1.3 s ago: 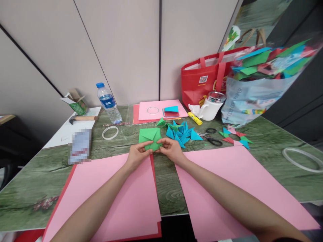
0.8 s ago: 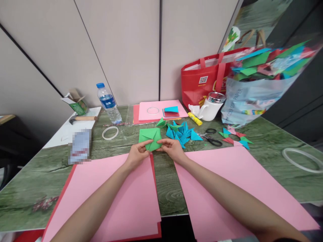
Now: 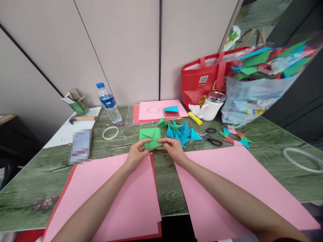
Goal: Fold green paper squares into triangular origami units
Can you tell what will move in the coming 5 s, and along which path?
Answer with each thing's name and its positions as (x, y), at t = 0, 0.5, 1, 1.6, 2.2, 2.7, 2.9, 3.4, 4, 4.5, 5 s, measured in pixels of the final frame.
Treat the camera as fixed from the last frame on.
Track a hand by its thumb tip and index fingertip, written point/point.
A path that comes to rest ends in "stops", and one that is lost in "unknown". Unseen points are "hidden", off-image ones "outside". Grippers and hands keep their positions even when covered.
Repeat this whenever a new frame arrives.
green origami paper: (153, 143) (154, 144) (153, 151) (154, 148) (154, 144) (155, 144) (155, 145) (156, 141) stops
left hand: (151, 151)/(152, 140) (147, 143)/(145, 136) (150, 146)/(151, 138) (151, 146)/(150, 143) (150, 145)/(150, 142) (153, 148)/(154, 141) (154, 150)/(155, 143) (154, 149)/(155, 148) (153, 147)/(148, 135) (154, 149)/(150, 139) (154, 149)/(151, 142)
right hand: (161, 144)/(158, 142) (161, 143)/(159, 140) (157, 148)/(155, 143) (159, 146)/(159, 139) (162, 144)/(159, 143) (161, 145)/(158, 142) (159, 148)/(157, 144) (156, 150)/(158, 147) (156, 150)/(159, 147) (156, 149)/(161, 135) (156, 150)/(157, 140)

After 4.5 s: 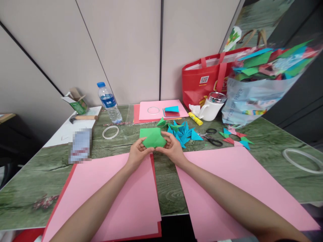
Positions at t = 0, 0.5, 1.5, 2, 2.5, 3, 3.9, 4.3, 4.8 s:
green origami paper: (154, 140) (154, 141) (154, 142) (155, 142) (154, 144) (154, 143) (152, 143) (153, 145) (154, 147)
left hand: (154, 148)/(150, 139) (155, 149)/(151, 142) (155, 149)/(151, 144) (156, 152)/(152, 145) (155, 151)/(151, 145) (154, 150)/(149, 143) (148, 143)/(148, 138) (156, 153)/(154, 142) (155, 149)/(154, 149)
right hand: (157, 149)/(161, 135) (156, 150)/(158, 140) (156, 151)/(157, 142) (155, 151)/(157, 143) (156, 151)/(156, 145) (155, 151)/(157, 145) (156, 151)/(157, 140) (157, 149)/(157, 140) (157, 147)/(159, 144)

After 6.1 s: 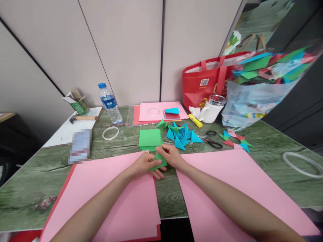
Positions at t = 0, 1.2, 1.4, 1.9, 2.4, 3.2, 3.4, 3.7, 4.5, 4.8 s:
green origami paper: (159, 160) (160, 160) (160, 160) (157, 150) (155, 149) (153, 149) (154, 147) (154, 150) (157, 153) (154, 147)
left hand: (163, 162)/(165, 169) (164, 168)/(166, 170) (164, 166)/(165, 170) (159, 154)/(157, 157) (154, 150)/(153, 153) (152, 147)/(150, 149) (153, 147)/(151, 150) (158, 153)/(155, 159) (159, 155)/(155, 163) (154, 149)/(150, 159)
right hand: (156, 149)/(164, 156) (157, 147)/(166, 155) (157, 148)/(164, 154) (158, 146)/(159, 147) (155, 153)/(152, 146) (156, 151)/(156, 150) (158, 147)/(157, 150) (156, 150)/(155, 147) (157, 148)/(158, 151) (158, 145)/(157, 147)

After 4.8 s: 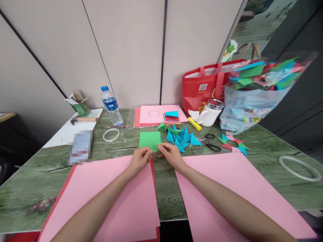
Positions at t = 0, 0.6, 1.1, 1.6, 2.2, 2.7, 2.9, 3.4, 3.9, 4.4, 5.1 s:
green origami paper: (154, 149) (152, 147) (175, 133) stops
green origami paper: (150, 139) (150, 139) (151, 141) (150, 138) (151, 139) (150, 138) (150, 141) (152, 145) (152, 147) stops
left hand: (154, 151)/(150, 160) (149, 147)/(148, 148) (147, 149)/(149, 144) (143, 148)/(149, 146) (144, 149)/(149, 147) (149, 148)/(141, 132) (147, 145)/(138, 132) (149, 146)/(148, 141) (149, 148)/(147, 142) stops
right hand: (158, 147)/(157, 149) (156, 151)/(157, 157) (168, 139)/(163, 142) (162, 145)/(161, 140) (158, 149)/(158, 143) (159, 148)/(159, 148) (157, 149)/(159, 151) (159, 147)/(158, 142) (157, 151)/(156, 143) stops

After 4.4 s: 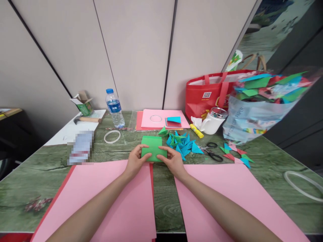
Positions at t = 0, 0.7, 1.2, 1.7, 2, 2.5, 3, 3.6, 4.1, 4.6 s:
left hand: (152, 154)/(148, 148) (151, 154)/(147, 148) (152, 154)/(149, 149) (152, 154)/(149, 150) (152, 155)/(149, 150) (154, 158)/(152, 153) (154, 157)/(153, 149) (150, 153)/(149, 155) stops
right hand: (158, 156)/(158, 148) (158, 156)/(159, 149) (158, 156)/(159, 149) (158, 155)/(161, 149) (158, 156)/(158, 150) (159, 154)/(157, 156) stops

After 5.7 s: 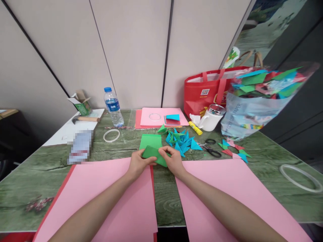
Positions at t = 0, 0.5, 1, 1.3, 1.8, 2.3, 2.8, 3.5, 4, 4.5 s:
green origami paper: (154, 155) (155, 153) (157, 154) (158, 154) (158, 154) (157, 160) (157, 154) (155, 150) stops
left hand: (158, 158)/(154, 154) (160, 161)/(155, 155) (156, 156)/(152, 156) (157, 155)/(148, 156) (157, 156)/(153, 153) (156, 159)/(158, 158) (152, 153)/(154, 151) (149, 150)/(150, 147) stops
right hand: (160, 150)/(159, 153) (162, 149)/(161, 152) (162, 149)/(162, 152) (162, 149)/(161, 151) (163, 148)/(162, 151) (158, 155)/(158, 157) (158, 160)/(159, 152) (159, 154)/(161, 151) (162, 149)/(164, 148) (160, 153)/(162, 148)

